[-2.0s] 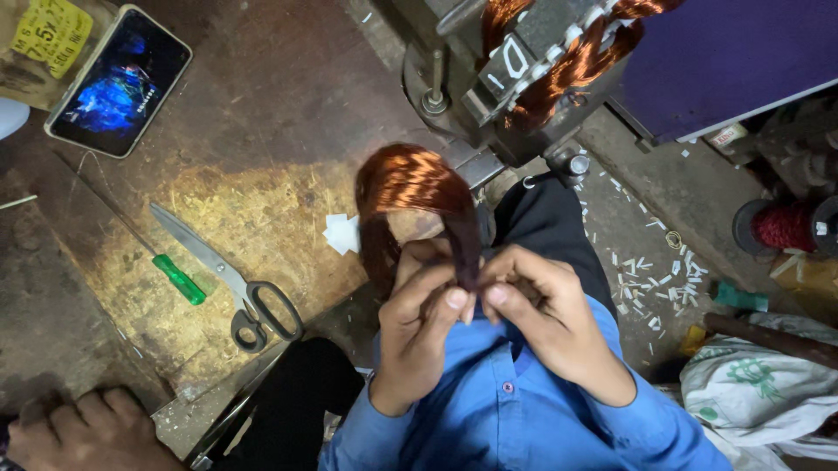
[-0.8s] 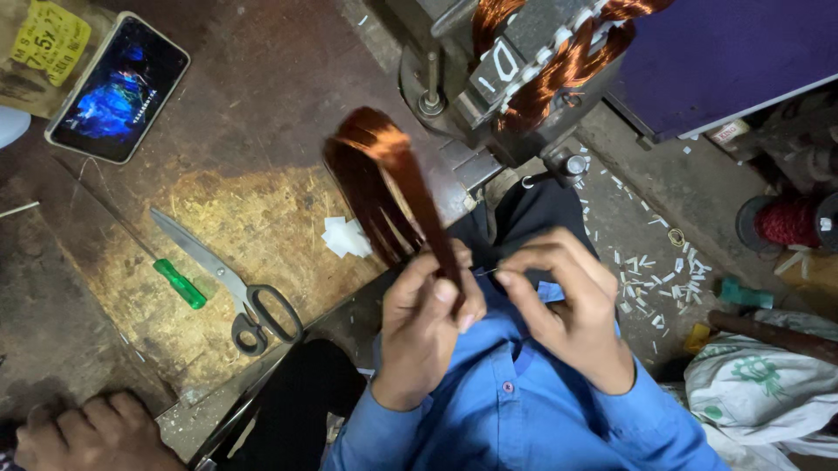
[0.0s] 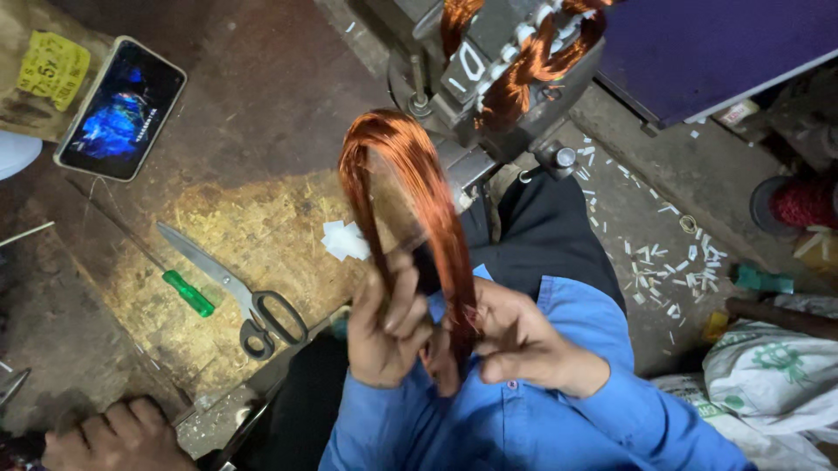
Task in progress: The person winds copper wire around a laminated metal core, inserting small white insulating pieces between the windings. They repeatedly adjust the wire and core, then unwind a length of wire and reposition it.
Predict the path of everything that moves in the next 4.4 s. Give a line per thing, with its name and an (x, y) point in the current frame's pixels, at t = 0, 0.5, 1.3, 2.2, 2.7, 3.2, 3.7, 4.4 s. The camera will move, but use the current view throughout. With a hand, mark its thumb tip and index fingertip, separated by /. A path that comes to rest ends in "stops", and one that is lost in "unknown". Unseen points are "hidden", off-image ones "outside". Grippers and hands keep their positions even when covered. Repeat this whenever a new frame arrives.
thick copper wire coil: (412, 235) (414, 244) (379, 259) (412, 281) (395, 276) (391, 271) (403, 266) (401, 264)
left hand: (371, 272)/(406, 263) (357, 276)/(391, 255) (406, 230)/(454, 255) (470, 263)/(490, 256) (468, 256)/(467, 238) (456, 265)/(462, 251) (466, 270)/(475, 256) (464, 270)/(468, 253)
right hand: (487, 368)/(448, 326) (459, 339)/(431, 323) (477, 341)/(495, 344) (499, 300)/(560, 282) (551, 305)/(567, 278) (533, 273)/(557, 232) (508, 263)/(518, 239) (510, 290)/(515, 255)

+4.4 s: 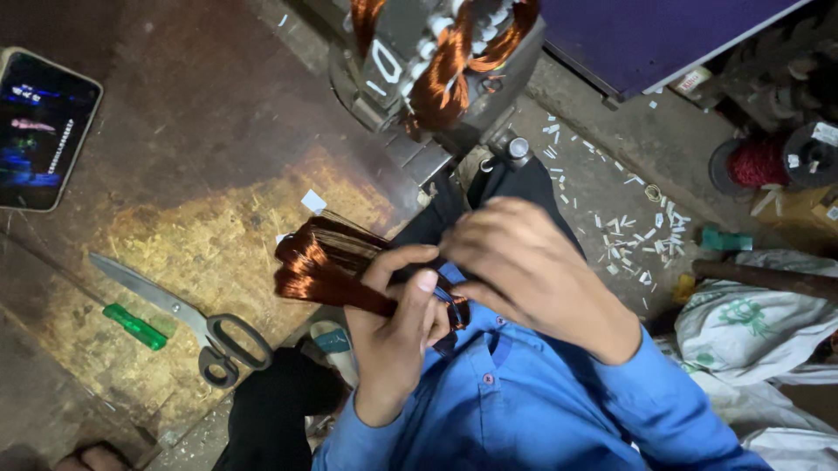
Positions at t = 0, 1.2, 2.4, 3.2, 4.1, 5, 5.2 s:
thick copper wire coil: (360, 275) (333, 292) (341, 262) (398, 266) (286, 170) (304, 178) (304, 178)
thin copper wire coil: hidden hidden hidden hidden hidden (681, 188) (723, 178)
left hand: (426, 274)/(430, 255) (335, 269)/(328, 251) (304, 246)/(370, 191) (340, 239)/(408, 251) (282, 202)/(246, 145) (554, 338)/(538, 300) (585, 345)/(571, 295)
right hand: (475, 291)/(476, 255) (677, 202)/(685, 189) (502, 381)/(491, 352) (449, 317)/(447, 313) (319, 197)/(326, 182) (748, 258)/(737, 277) (754, 251)/(747, 271)

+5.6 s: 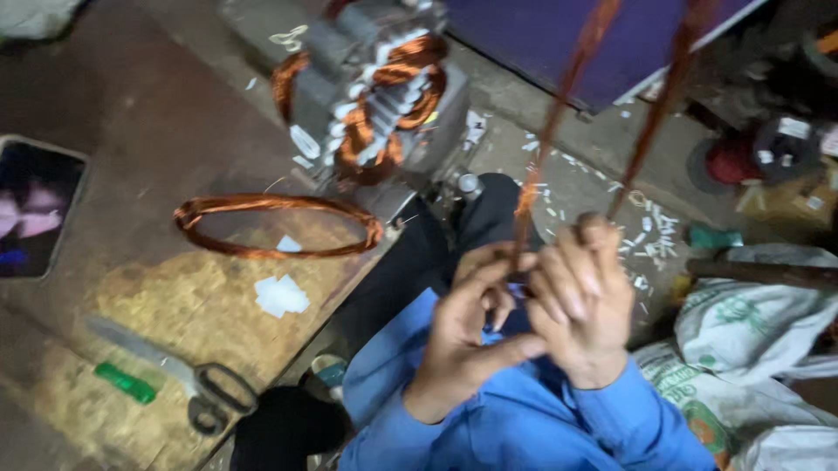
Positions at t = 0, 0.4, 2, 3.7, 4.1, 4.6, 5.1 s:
thin copper wire coil: (602, 124) (517, 169) (481, 175) (464, 241) (488, 238) (493, 261) (481, 283)
left hand: (543, 350)/(524, 262) (426, 283)/(462, 287) (432, 283)/(457, 295) (423, 301)/(444, 320) (393, 291)/(409, 331) (370, 284)/(376, 328) (357, 301)/(363, 345)
right hand: (619, 236)/(598, 241) (521, 259)/(503, 272) (492, 313)/(541, 308) unknown

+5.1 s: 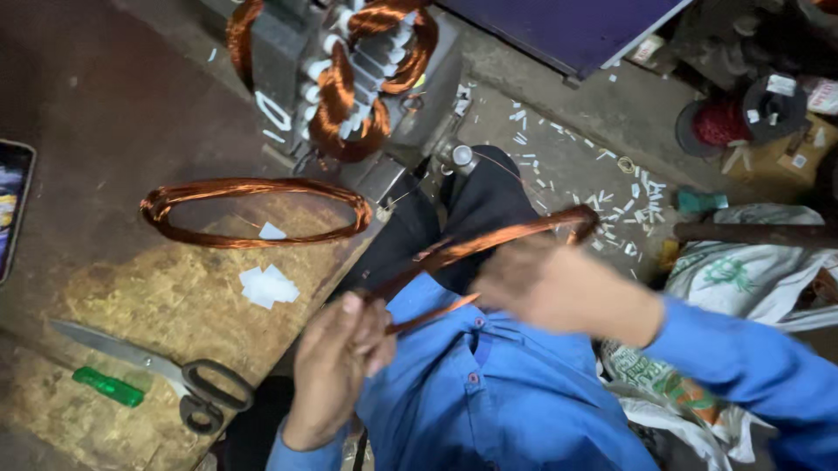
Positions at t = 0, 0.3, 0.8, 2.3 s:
thin copper wire coil: (478, 262) (483, 224) (503, 259) (506, 272)
left hand: (349, 288)/(358, 332) (364, 249)/(374, 293) (346, 276)/(368, 322) (383, 300)/(392, 340)
right hand: (496, 303)/(489, 284) (557, 234)/(548, 219) (597, 245)/(576, 233) (568, 219)/(569, 192)

